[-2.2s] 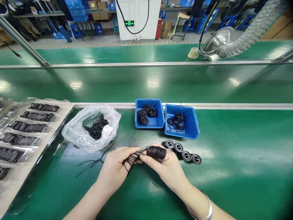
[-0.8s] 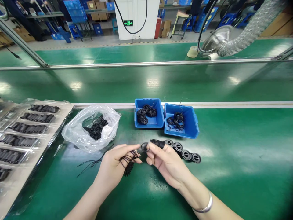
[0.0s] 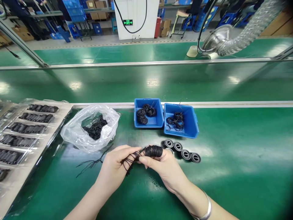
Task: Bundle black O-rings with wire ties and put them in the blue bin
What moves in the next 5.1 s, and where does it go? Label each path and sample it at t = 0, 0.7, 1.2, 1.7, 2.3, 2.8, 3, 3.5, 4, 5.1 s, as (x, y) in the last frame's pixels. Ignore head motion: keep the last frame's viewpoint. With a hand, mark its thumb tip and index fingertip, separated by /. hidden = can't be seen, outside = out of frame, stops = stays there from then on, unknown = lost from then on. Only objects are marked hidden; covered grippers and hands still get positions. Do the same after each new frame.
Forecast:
stack of black O-rings: (153, 151) (160, 141) (161, 141) (159, 144) (154, 151) (157, 143) (160, 141) (157, 145) (154, 150) (158, 142)
handful of loose black O-rings: (130, 160) (128, 156) (131, 157) (130, 159) (130, 161) (127, 158) (124, 156) (128, 160) stops
left hand: (135, 155)/(143, 150) (133, 151)/(136, 150) (134, 155)/(139, 152) (133, 153)/(141, 149) (135, 155)/(144, 149) (131, 154)/(139, 149) (131, 151)/(133, 152) (133, 153)/(141, 151) (135, 155)/(143, 151) (133, 154)/(140, 152)
right hand: (140, 160)/(142, 159) (155, 140)/(151, 144) (155, 142)/(152, 143) (148, 147)/(149, 153) (140, 158)/(139, 159) (150, 145)/(148, 150) (154, 141)/(150, 143) (148, 146)/(152, 156) (140, 157)/(143, 162) (152, 143)/(148, 144)

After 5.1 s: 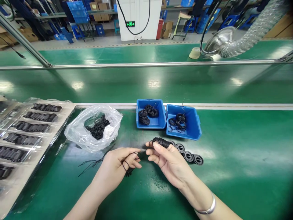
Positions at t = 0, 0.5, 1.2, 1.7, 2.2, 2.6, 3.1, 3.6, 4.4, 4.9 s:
stack of black O-rings: (161, 143) (159, 148) (162, 145) (161, 152) (158, 154) (159, 154) (145, 184) (122, 219) (95, 218) (83, 195)
black O-ring bundle on a wire tie: (130, 171) (130, 171) (130, 171) (130, 171) (130, 171) (130, 171) (130, 171) (130, 171) (130, 171) (124, 168)
handful of loose black O-rings: (129, 162) (129, 163) (122, 170) hidden hidden hidden hidden hidden hidden hidden
left hand: (136, 155)/(142, 153) (137, 155)/(143, 151) (122, 167)/(124, 176) (110, 114)/(109, 109) (109, 118)/(109, 113) (103, 124)/(102, 123) (142, 188)/(162, 180) (134, 217)/(140, 207) (111, 214)/(110, 214) (94, 189)/(93, 186)
right hand: (154, 144)/(151, 145) (147, 151)/(147, 155) (153, 148)/(149, 145) (151, 155)/(148, 159) (148, 157)/(146, 161) (149, 156)/(147, 160) (135, 210)/(130, 198) outside outside/(87, 213) (117, 175)/(127, 160)

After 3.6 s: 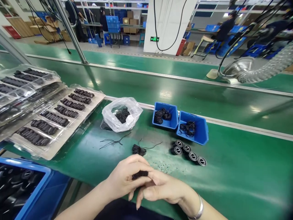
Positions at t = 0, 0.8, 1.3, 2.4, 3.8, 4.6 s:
stack of black O-rings: (140, 175) (119, 171) (110, 156) (115, 152) (149, 157) (144, 176)
black O-ring bundle on a wire tie: (139, 150) (139, 150) (138, 151) (146, 163) (155, 166) (151, 183)
left hand: (148, 179)/(153, 172) (130, 174)/(130, 171) (118, 155)/(118, 153) (125, 154)/(125, 151) (146, 149)/(154, 152) (153, 172)/(151, 174)
right hand: (147, 198)/(129, 190) (115, 189)/(113, 168) (135, 152)/(142, 145) (151, 171)/(143, 168) (162, 160)/(155, 162) (157, 174)/(151, 174)

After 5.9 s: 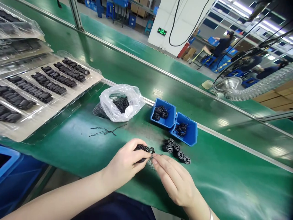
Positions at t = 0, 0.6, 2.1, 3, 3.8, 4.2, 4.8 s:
stack of black O-rings: (143, 151) (142, 153) (139, 149) (154, 143) (164, 116) stops
black O-ring bundle on a wire tie: (147, 153) (145, 152) (142, 150) (158, 144) (164, 117) (162, 115) (162, 115)
round black plastic cap: (168, 148) (168, 148) (168, 148) (168, 148) (168, 148) (167, 142) (161, 145)
left hand: (146, 159)/(154, 159) (144, 158)/(151, 153) (144, 157)/(151, 158) (174, 141)/(169, 144) (174, 117)/(176, 115) (145, 136)/(150, 132) (110, 141)/(117, 137)
right hand: (164, 175)/(150, 162) (155, 155)/(150, 156) (157, 154)/(154, 166) (182, 155)/(173, 150) (160, 152)/(156, 154) (164, 146)/(164, 138) (161, 147)/(162, 145)

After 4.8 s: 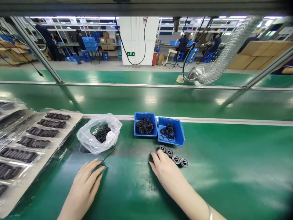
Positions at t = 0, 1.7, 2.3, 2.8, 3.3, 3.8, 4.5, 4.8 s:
clump of black O-rings: hidden hidden hidden hidden hidden (100, 128) (95, 123) (98, 124)
black wire tie: (107, 157) (127, 152) stops
left hand: (98, 177)/(104, 169) (108, 129)/(108, 126) (112, 129)/(112, 124) (98, 128)/(103, 121) (100, 132)/(106, 124) (97, 129)/(106, 123) (95, 127)/(101, 118) (96, 127)/(102, 119)
right hand: (152, 161)/(152, 158) (125, 166)/(122, 167) (124, 170)/(122, 173) (124, 170)/(122, 174) (122, 171)/(119, 173) (120, 171)/(119, 175) (96, 127)/(91, 121) (100, 128)/(95, 125)

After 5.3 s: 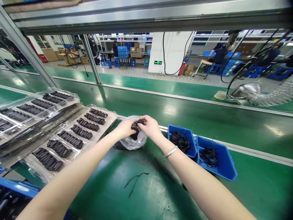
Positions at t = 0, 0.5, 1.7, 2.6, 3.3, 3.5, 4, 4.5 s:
clump of black O-rings: (138, 125) (152, 146) (169, 169) (169, 170) stops
left hand: (135, 132)/(139, 128) (153, 150)/(154, 136) (170, 171)/(171, 162) (171, 175)/(171, 163) (171, 171)/(171, 160) (171, 171)/(171, 162) (172, 173)/(172, 164) (171, 171)/(172, 165)
right hand: (140, 125)/(138, 121) (152, 149)/(151, 141) (174, 172)/(169, 164) (175, 173)/(171, 172) (175, 173)/(172, 162) (176, 172)/(170, 166) (172, 174)/(168, 166) (170, 177)/(166, 168)

